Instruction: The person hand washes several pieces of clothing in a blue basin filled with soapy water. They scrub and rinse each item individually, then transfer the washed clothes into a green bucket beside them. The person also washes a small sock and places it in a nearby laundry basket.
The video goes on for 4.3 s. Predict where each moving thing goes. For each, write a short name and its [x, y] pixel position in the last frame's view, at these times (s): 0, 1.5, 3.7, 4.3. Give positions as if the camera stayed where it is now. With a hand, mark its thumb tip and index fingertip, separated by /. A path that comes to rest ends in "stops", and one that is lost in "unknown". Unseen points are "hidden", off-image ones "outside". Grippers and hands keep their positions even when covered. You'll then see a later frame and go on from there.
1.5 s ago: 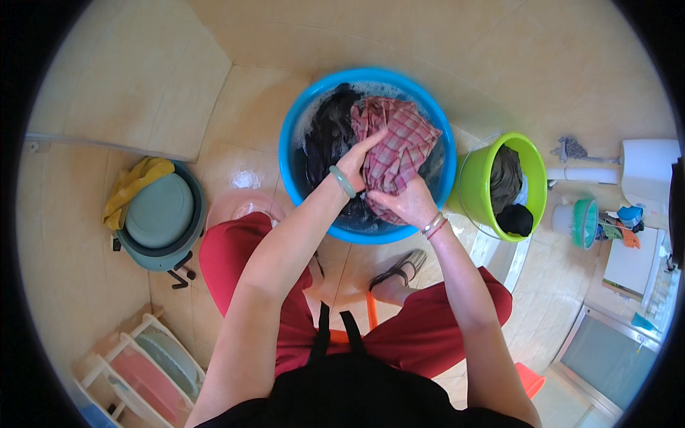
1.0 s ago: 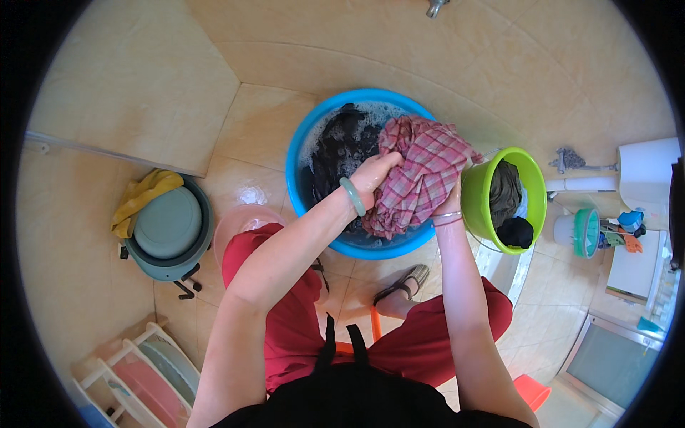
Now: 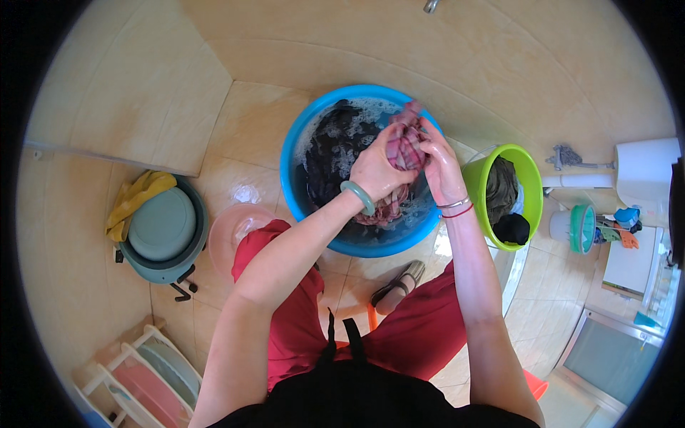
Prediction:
pink plaid garment: [402, 155] [411, 191] [438, 154] [454, 187]
left hand: [416, 175]/[393, 127] [409, 142]/[424, 138] [368, 136]/[344, 156] [433, 158]/[415, 125]
right hand: [424, 142]/[420, 118] [460, 135]/[415, 113] [481, 148]/[474, 126] [477, 167]/[465, 153]

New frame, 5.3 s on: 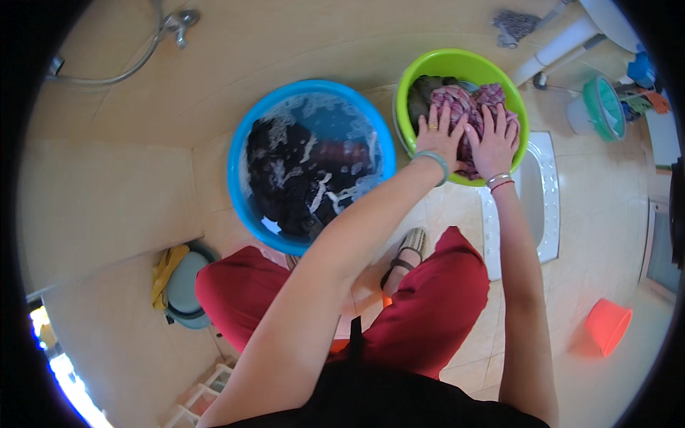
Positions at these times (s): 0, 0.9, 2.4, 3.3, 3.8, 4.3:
black garment with white trim: [294, 180] [290, 175] [300, 164] [304, 164] [299, 160] [291, 169]
left hand: [464, 167]/[462, 115] [329, 221]/[315, 182] [278, 175]/[272, 177] [320, 193]/[322, 184] [278, 165]/[307, 156] [279, 178]/[293, 170]
right hand: [467, 126]/[486, 106] [333, 212]/[324, 173] [297, 151]/[287, 128] [345, 181]/[344, 157] [298, 207]/[283, 196] [256, 218]/[255, 203]

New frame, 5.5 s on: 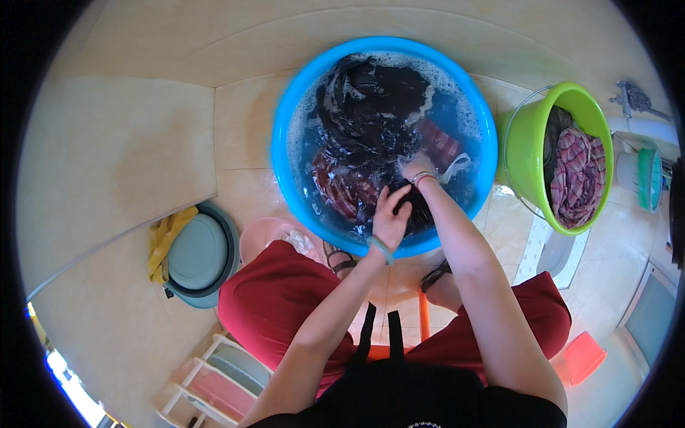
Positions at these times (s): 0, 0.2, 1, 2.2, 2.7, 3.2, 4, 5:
black garment with white trim: [377, 139] [382, 143] [380, 145] [395, 161] [383, 175] [391, 153] [387, 168] [394, 185]
left hand: [410, 204]/[405, 184] [374, 161]/[374, 152] [349, 127]/[376, 137] [371, 173]/[363, 135] [368, 167]/[362, 139] [345, 119]/[393, 118] [357, 137]/[378, 130] [382, 154]/[365, 128]
right hand: [399, 161]/[413, 156] [391, 166]/[405, 137] [327, 207]/[347, 208] [443, 141]/[456, 124] [405, 146]/[408, 125] [371, 209]/[374, 202] [355, 175]/[367, 174] [408, 144]/[415, 122]

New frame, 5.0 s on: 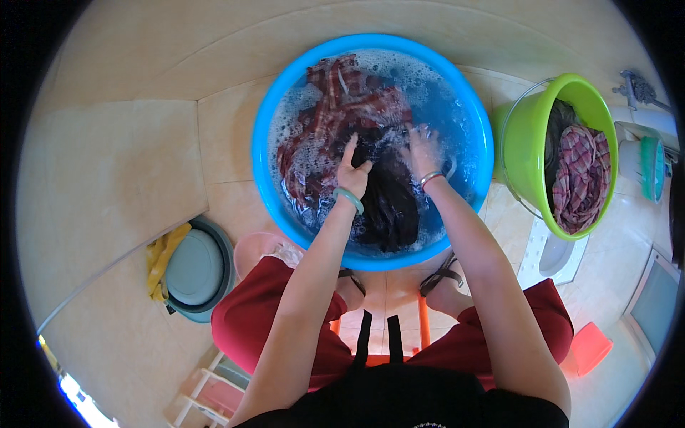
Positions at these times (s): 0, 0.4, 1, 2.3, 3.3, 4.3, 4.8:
black garment with white trim: [387, 190] [385, 172] [382, 184] [384, 192] [389, 183] [382, 178] [383, 194]
left hand: [373, 160]/[354, 133] [340, 131]/[378, 125] [356, 161]/[358, 137] [365, 160]/[354, 130] [349, 157]/[364, 144] [363, 174]/[350, 131] [356, 162]/[353, 156]
right hand: [401, 146]/[407, 123] [361, 212]/[361, 203] [328, 232]/[340, 229] [404, 145]/[413, 128] [338, 218]/[350, 218] [381, 160]/[383, 126] [382, 151]/[390, 126]

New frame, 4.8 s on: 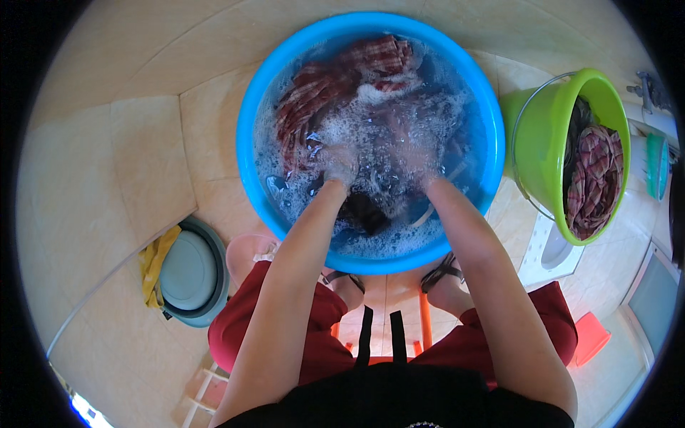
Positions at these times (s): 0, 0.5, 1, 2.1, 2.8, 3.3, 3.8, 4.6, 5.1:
black garment with white trim: [375, 187] [371, 182] [391, 182] [400, 298] [328, 295] [325, 233] [368, 242] [389, 347] [424, 288]
left hand: [343, 154]/[340, 147] [343, 153]/[348, 122] [379, 212]/[397, 123] [436, 306]/[466, 240] [469, 252]/[448, 204] [424, 185]/[404, 154] [337, 199]/[370, 175] [329, 330]/[372, 308] [435, 289]/[428, 236]
right hand: [371, 142]/[379, 114] [383, 151]/[386, 112] [419, 150]/[422, 107] [491, 382]/[379, 33] [307, 329]/[310, 309] [333, 126]/[365, 137] [393, 268]/[392, 263] [403, 300]/[331, 238] [402, 182]/[390, 181]

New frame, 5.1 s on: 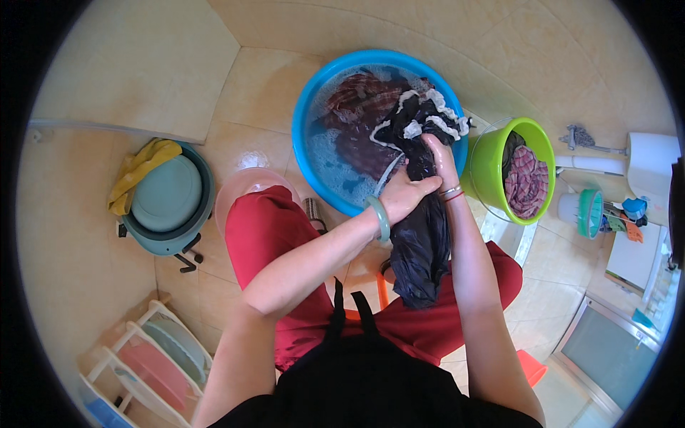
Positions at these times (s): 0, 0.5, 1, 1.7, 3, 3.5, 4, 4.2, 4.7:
black garment with white trim: [421, 203] [406, 197] [374, 199] [375, 222] [387, 205] [395, 205] [400, 207] [400, 205] [402, 214]
left hand: [439, 178]/[430, 165] [427, 182]/[419, 179] [405, 130]/[425, 149] [420, 163]/[425, 157] [418, 180]/[418, 164] [428, 138]/[438, 143] [440, 155]/[448, 162] [444, 151]/[450, 154] [429, 169]/[434, 163]
right hand: [424, 132]/[415, 135] [408, 145]/[429, 130] [407, 172]/[416, 164] [442, 131]/[409, 131] [432, 151]/[433, 147] [479, 163]/[475, 153] [495, 136]/[462, 109] [461, 131]/[453, 121] [428, 135]/[426, 116]

